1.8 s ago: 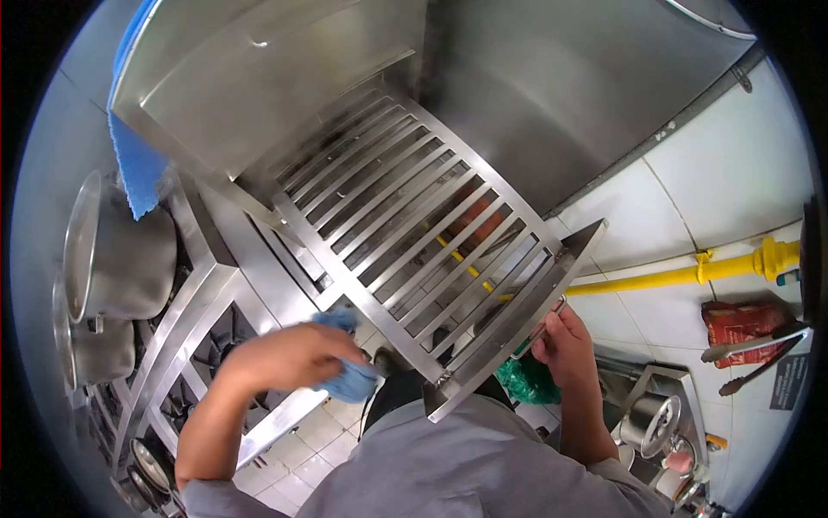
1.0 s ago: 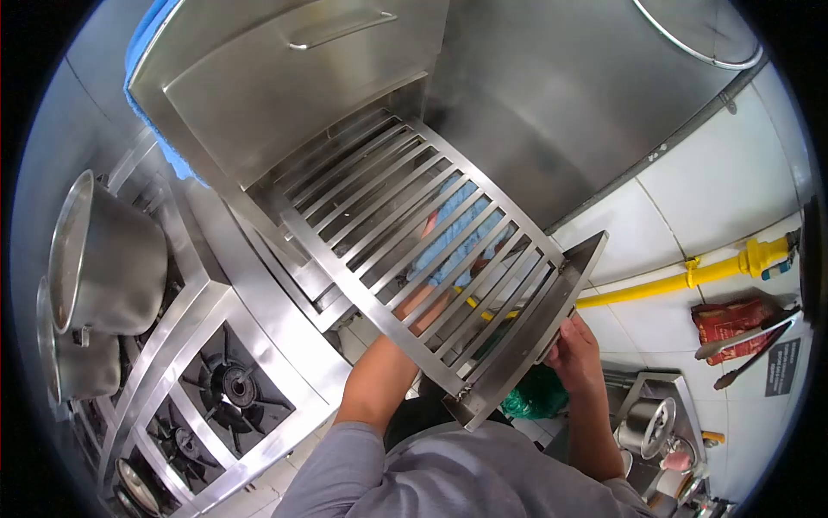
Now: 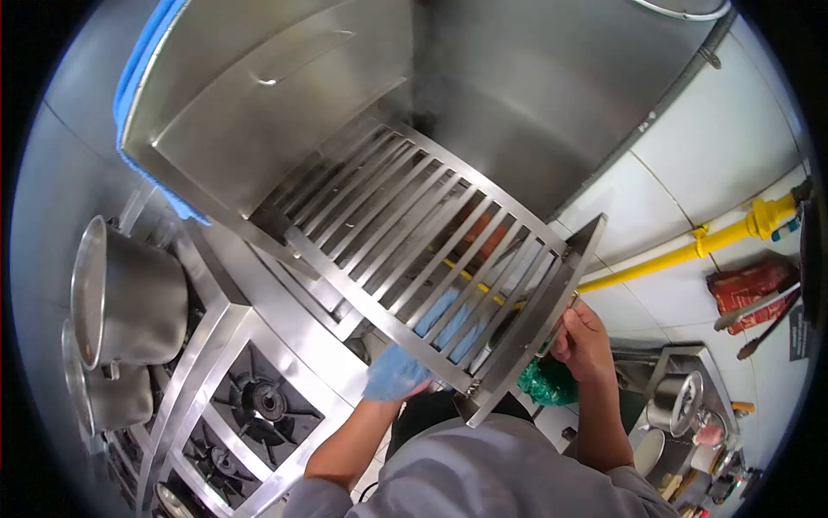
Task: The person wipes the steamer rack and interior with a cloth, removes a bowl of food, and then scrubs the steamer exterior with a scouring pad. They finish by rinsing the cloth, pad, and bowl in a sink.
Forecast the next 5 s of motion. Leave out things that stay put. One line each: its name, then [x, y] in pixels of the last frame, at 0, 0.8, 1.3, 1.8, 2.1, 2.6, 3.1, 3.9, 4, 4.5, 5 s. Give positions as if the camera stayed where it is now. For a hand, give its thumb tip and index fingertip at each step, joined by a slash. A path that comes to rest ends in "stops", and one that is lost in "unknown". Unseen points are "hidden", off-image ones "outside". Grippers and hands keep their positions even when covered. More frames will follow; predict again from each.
blue-gray cleaning cloth: [424, 342] [392, 226] [327, 355] [329, 422] [333, 421] [328, 400] [358, 364] [352, 344] [351, 328] [382, 219] [357, 258]
slatted steel steamer drawer: [427, 259] [420, 248] [363, 204] [334, 164] stops
slatted steel steamer drawer: hidden hidden hidden [347, 223] [356, 216] [414, 264] [431, 277] [414, 271] stops
steel bowl of food: hidden hidden hidden hidden hidden [343, 220] [343, 220] [419, 261] [446, 265] [467, 269] [467, 269]
left hand: [411, 318]/[444, 299] [372, 235]/[393, 215] [323, 328]/[332, 331] [315, 406]/[326, 394] [315, 414]/[324, 398] [317, 383]/[324, 369] [344, 350]/[344, 332] [350, 322]/[344, 308] [349, 304]/[346, 300] [404, 211]/[393, 200] [364, 265]/[355, 252]
right hand: [569, 306]/[559, 313] [572, 304]/[561, 313] [422, 185]/[416, 195] [372, 154]/[371, 162] [377, 190]/[367, 197] [492, 281]/[482, 289] [514, 303]/[504, 313] [452, 237]/[444, 226] [472, 236]/[464, 226] [556, 268]/[545, 253] [590, 294]/[583, 281]

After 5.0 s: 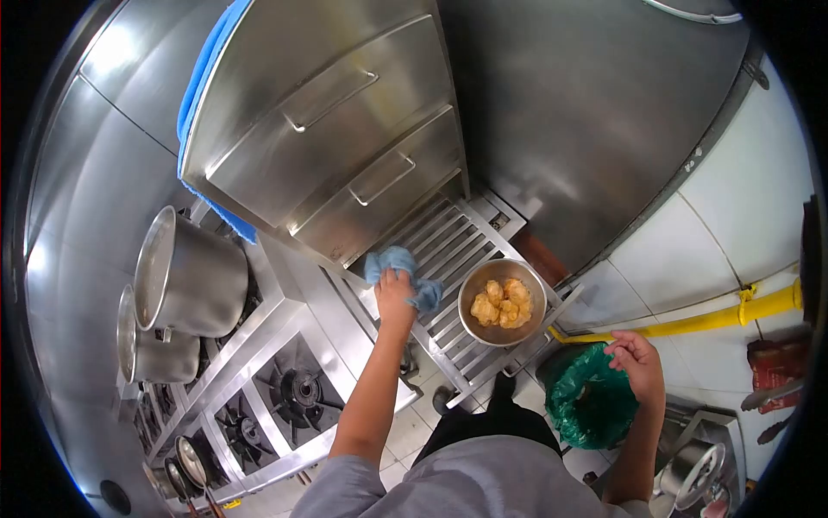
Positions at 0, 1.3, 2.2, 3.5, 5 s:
blue-gray cleaning cloth: [404, 276] [410, 280] [414, 315] [508, 294] [525, 301]
steel bowl of food: [502, 302] [502, 302] [501, 301] [435, 250] [435, 250]
left hand: [409, 284]/[403, 270] [404, 294]/[411, 284] [411, 340]/[417, 335] [511, 319]/[522, 308] [516, 327]/[527, 318]
right hand: [618, 348]/[614, 332] [583, 369]/[580, 357] [527, 268]/[521, 252] [489, 251]/[492, 235] [544, 358]/[529, 365]

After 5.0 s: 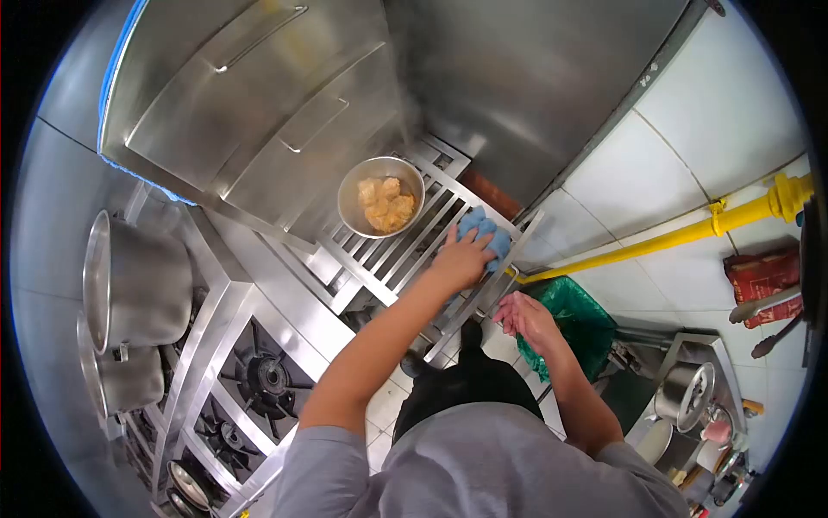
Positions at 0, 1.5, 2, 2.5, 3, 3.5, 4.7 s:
blue-gray cleaning cloth: [483, 237] [426, 348] [378, 371] [293, 363] [236, 370] [148, 144] [340, 103]
slatted steel steamer drawer: [417, 249] [369, 201] [340, 186] [255, 298] [255, 298] [255, 298] hidden
slatted steel steamer drawer: [252, 71] [252, 71] [252, 71] [258, 74] [333, 151] [369, 149] [403, 121]
left hand: [478, 266]/[488, 255] [414, 334]/[431, 334] [348, 359]/[371, 350] [254, 359]/[273, 343] [202, 372]/[217, 347] [129, 154]/[128, 146] [362, 87]/[346, 61]
right hand: [514, 293]/[500, 303] [397, 204]/[391, 214] [348, 177]/[349, 191] [221, 89]/[243, 61] [462, 250]/[486, 218] [534, 324]/[551, 293] [539, 306]/[544, 289]

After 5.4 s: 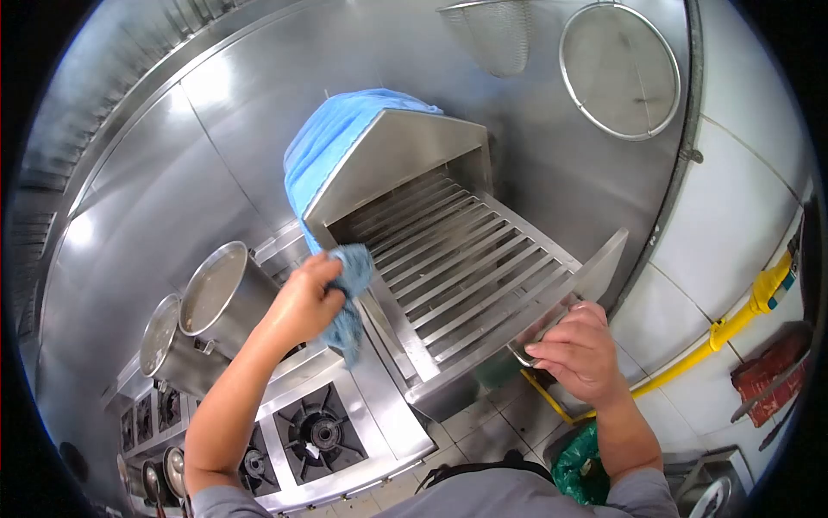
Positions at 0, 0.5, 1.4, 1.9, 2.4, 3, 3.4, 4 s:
blue-gray cleaning cloth: [347, 291] [522, 260] [440, 251] [516, 267] [352, 365] [501, 264] [397, 377] [402, 349]
slatted steel steamer drawer: [472, 285] [474, 285] [477, 285] [461, 281] [462, 281] [455, 283] [458, 281] [428, 250]
left hand: [337, 305]/[345, 291] [534, 259]/[540, 250] [427, 219]/[431, 207] [537, 310]/[554, 308] [327, 354]/[346, 337] [463, 272]/[502, 252] [366, 339]/[403, 325] [384, 310]/[410, 295]
right hand: [538, 362]/[533, 346] [539, 353]/[535, 338] [537, 356]/[532, 344] [539, 371]/[531, 358] [536, 371]/[531, 358] [544, 358]/[541, 352] [542, 357]/[540, 354] [475, 275]/[462, 266]

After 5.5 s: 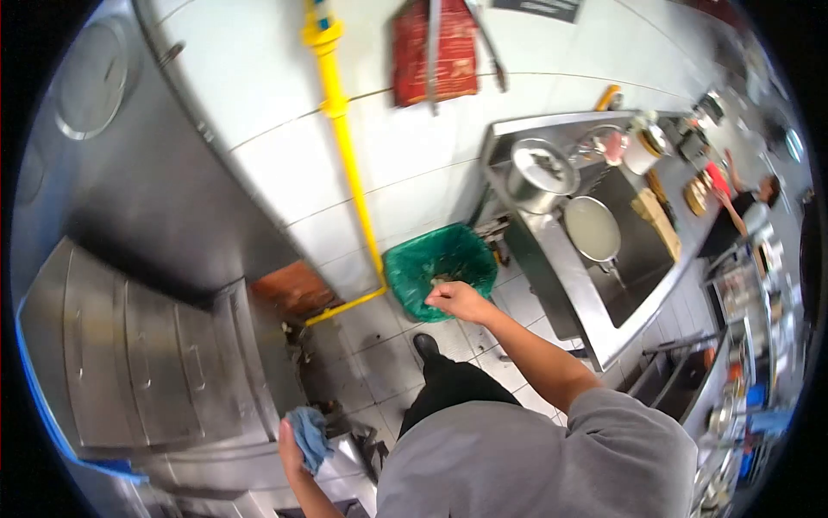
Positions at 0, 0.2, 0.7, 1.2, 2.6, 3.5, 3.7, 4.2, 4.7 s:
blue-gray cleaning cloth: [308, 436] [344, 444] [400, 447] [416, 463] [412, 482] [400, 470] [399, 474] [339, 472] [338, 472]
black scouring pad: [547, 164] [547, 164] [530, 166] [534, 163] [528, 166] [532, 174] [529, 171] [543, 170] [558, 168]
left hand: [285, 419]/[292, 411] [339, 430]/[331, 419] [389, 430]/[375, 429] [405, 445]/[392, 445] [401, 465]/[389, 466] [388, 456]/[379, 456] [386, 462]/[378, 459] [340, 464]/[322, 465] [313, 471]/[299, 476]
right hand: [432, 296]/[436, 299] [531, 221]/[526, 226] [526, 161]/[532, 155] [536, 154]/[536, 157] [530, 169]/[522, 157] [532, 168]/[532, 176] [533, 179]/[531, 174] [540, 165]/[544, 158] [552, 148]/[560, 149]

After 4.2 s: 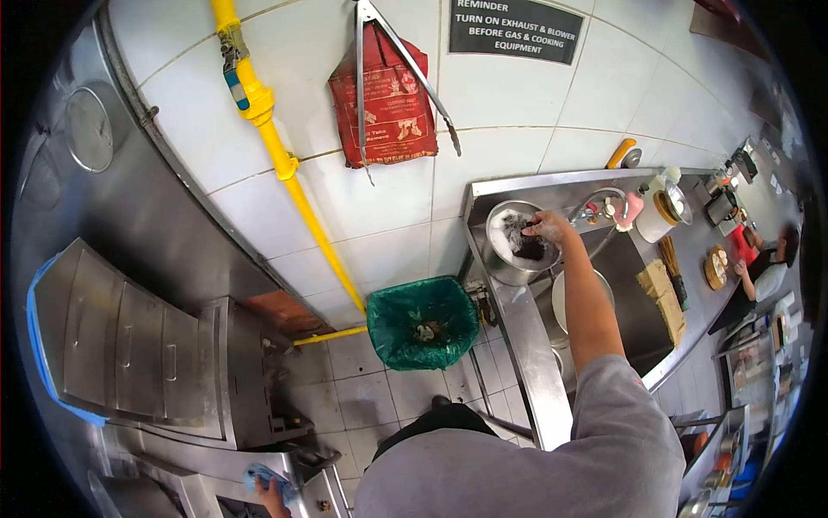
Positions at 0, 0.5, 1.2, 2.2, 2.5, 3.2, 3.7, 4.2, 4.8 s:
black scouring pad: [525, 238] [541, 238] [529, 223] [330, 353] [283, 405] [204, 337] [195, 335] [195, 324] [198, 326]
left hand: [272, 475]/[259, 471] [249, 474]/[238, 474] [363, 360]/[357, 337] [323, 355]/[322, 354] [290, 412]/[291, 409] [254, 462]/[244, 457] stops
right hand: [522, 232]/[530, 224] [537, 214]/[547, 216] [535, 201]/[535, 197] [344, 354]/[336, 333] [283, 401]/[283, 402] [203, 335]/[208, 336] [198, 333]/[198, 335] [197, 321]/[196, 320] [201, 326]/[200, 321]

